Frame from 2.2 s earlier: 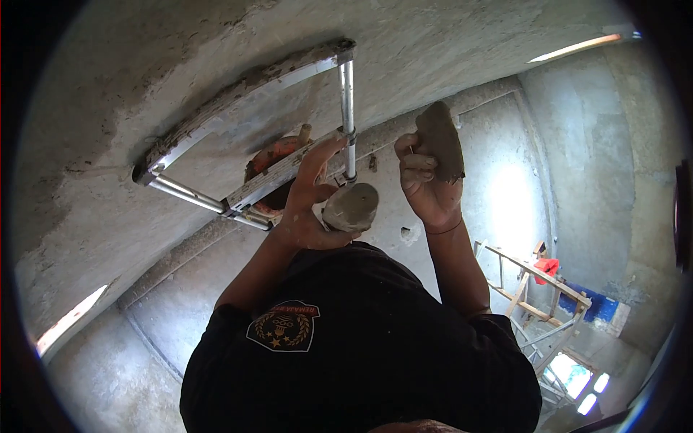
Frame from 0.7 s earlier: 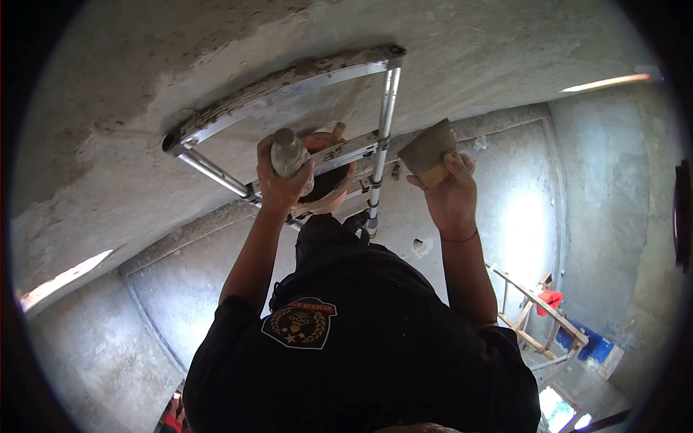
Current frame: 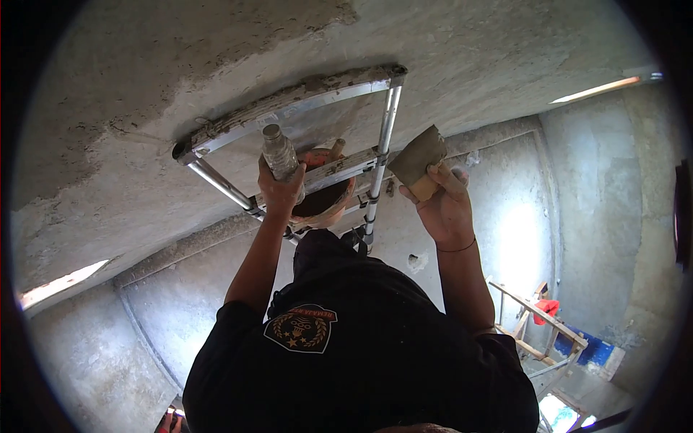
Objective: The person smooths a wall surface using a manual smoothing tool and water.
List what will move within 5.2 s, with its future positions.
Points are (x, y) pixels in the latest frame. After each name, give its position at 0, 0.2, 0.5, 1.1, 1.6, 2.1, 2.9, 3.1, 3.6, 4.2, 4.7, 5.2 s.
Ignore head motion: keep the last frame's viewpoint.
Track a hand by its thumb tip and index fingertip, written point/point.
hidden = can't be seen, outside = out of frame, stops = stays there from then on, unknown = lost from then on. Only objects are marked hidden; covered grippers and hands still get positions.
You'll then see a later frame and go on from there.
clear plastic water bottle with blue label: (280, 155) (284, 154) (293, 165) (284, 152) (289, 154) stops
cement-coated brown smoothing pad: (419, 162) (419, 161) (418, 160) (402, 139) hidden hidden hidden hidden hidden hidden hidden hidden
left hand: (298, 164)/(269, 150) (303, 172)/(276, 157) (306, 178)/(282, 161) (299, 172)/(276, 160) (300, 174)/(276, 164) stops
right hand: (437, 168)/(421, 150) (435, 165)/(422, 149) (435, 166)/(421, 148) (419, 145)/(411, 131) unknown

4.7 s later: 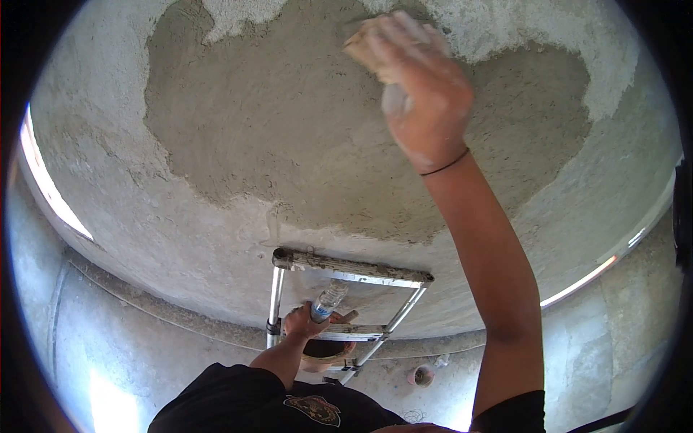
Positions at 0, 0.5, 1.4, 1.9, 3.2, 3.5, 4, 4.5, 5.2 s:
cement-coated brown smoothing pad: (375, 48) (357, 49) (335, 125) (345, 136) (304, 158) (336, 74) (298, 90) (274, 162) (269, 148)
right hand: (374, 68)/(367, 49) (367, 70)/(350, 49) (338, 143)/(323, 131) (355, 147)/(328, 144) (320, 159)/(302, 148) (341, 96)/(328, 85) (308, 109)/(290, 102) (284, 176)/(271, 168) (275, 180)/(263, 174)

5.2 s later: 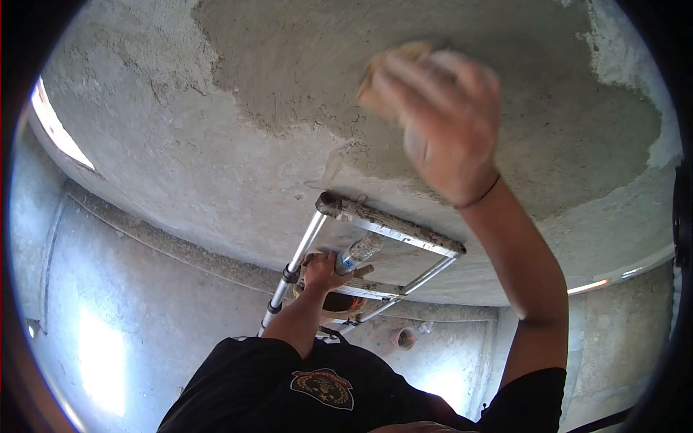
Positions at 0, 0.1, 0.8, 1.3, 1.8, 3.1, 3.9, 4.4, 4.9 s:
clear plastic water bottle with blue label: (358, 253) (358, 253) (359, 253) (356, 254) (346, 261) (347, 251) (346, 251) (343, 256) (341, 256)
cement-coated brown smoothing pad: (390, 76) (387, 77) (354, 121) (317, 117) (287, 148) (600, 175) (531, 186) (562, 190) (580, 180)
right hand: (386, 117)/(374, 106) (385, 106)/(379, 90) (353, 147)/(343, 130) (319, 136)/(310, 123) (291, 167)/(281, 158) (594, 187)/(604, 182) (533, 198)/(536, 190) (552, 201)/(560, 194) (568, 185)/(576, 179)

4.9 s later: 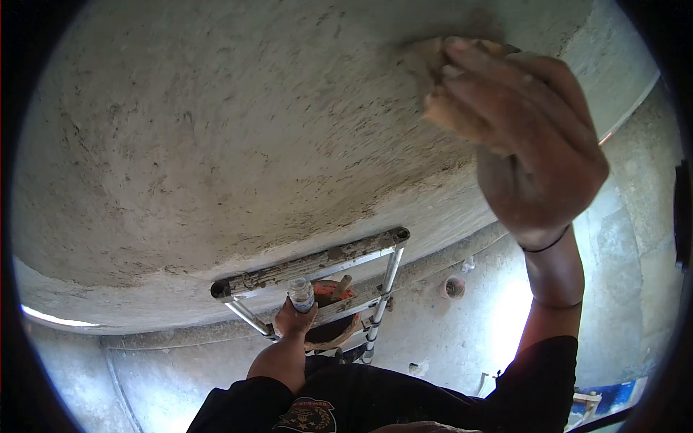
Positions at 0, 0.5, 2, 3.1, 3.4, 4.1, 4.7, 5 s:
cement-coated brown smoothing pad: (455, 89) (392, 143) outside (434, 4) (209, 70) hidden hidden (571, 4)
right hand: (431, 123)/(438, 96) (407, 173)/(410, 148) outside (444, 45)/(407, 6) (286, 28)/(226, 9) unknown

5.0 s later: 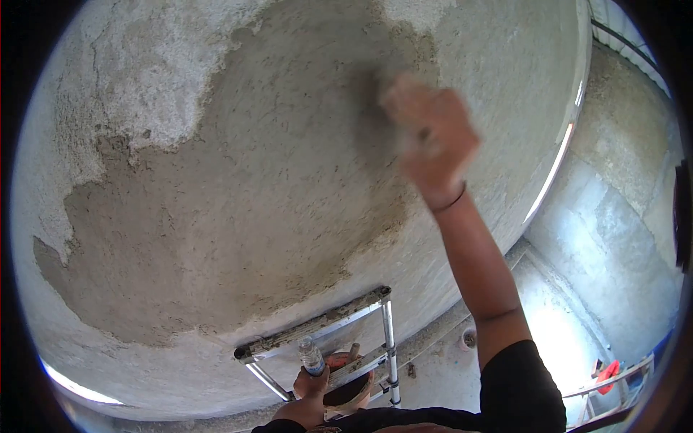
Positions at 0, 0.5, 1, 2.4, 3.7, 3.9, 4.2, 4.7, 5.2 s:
cement-coated brown smoothing pad: (396, 95) (435, 65) (368, 92) (387, 203) (390, 344) (408, 344) (409, 349) (429, 219) (284, 218)
right hand: (406, 110)/(386, 100) (436, 84)/(424, 66) (403, 97)/(384, 79) (410, 198)/(387, 182) (402, 339)/(385, 334) (416, 347)/(403, 335) (414, 352)/(408, 340) (419, 219)/(423, 195) (284, 239)/(268, 224)

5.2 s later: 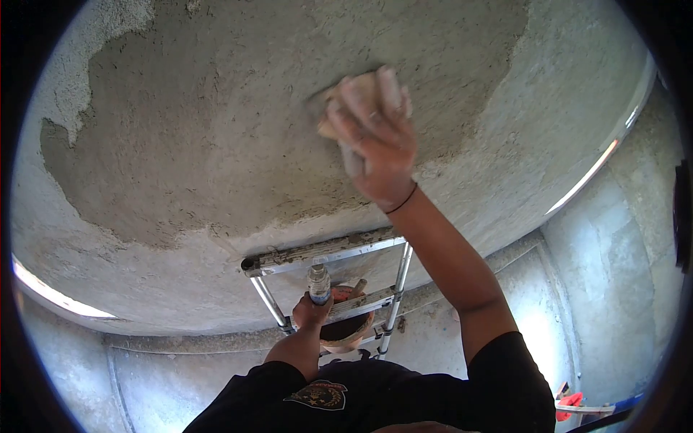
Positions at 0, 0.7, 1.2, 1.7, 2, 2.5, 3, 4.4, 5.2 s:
clear plastic water bottle with blue label: (319, 284) (319, 281) (316, 285) (323, 287) (322, 288) (322, 288) (323, 293) (426, 320) (405, 337)
cement-coated brown smoothing pad: (346, 106) (382, 280) (406, 308) (426, 307) (437, 316) (460, 320) (458, 321) (468, 329) (448, 335)
left hand: (333, 298)/(314, 297) (334, 297)/(313, 296) (334, 300)/(312, 297) (334, 300)/(313, 291) (333, 302)/(311, 293) (334, 304)/(314, 296) (335, 310)/(317, 298) (402, 343)/(415, 309) (423, 329)/(417, 335)
right hand: (340, 130)/(328, 108) (391, 286)/(382, 265) (410, 320)/(405, 296) (440, 303)/(427, 290) (453, 311)/(438, 302) (479, 313)/(462, 306) (475, 314)/(460, 306) (481, 327)/(470, 316) (459, 332)/(447, 325)

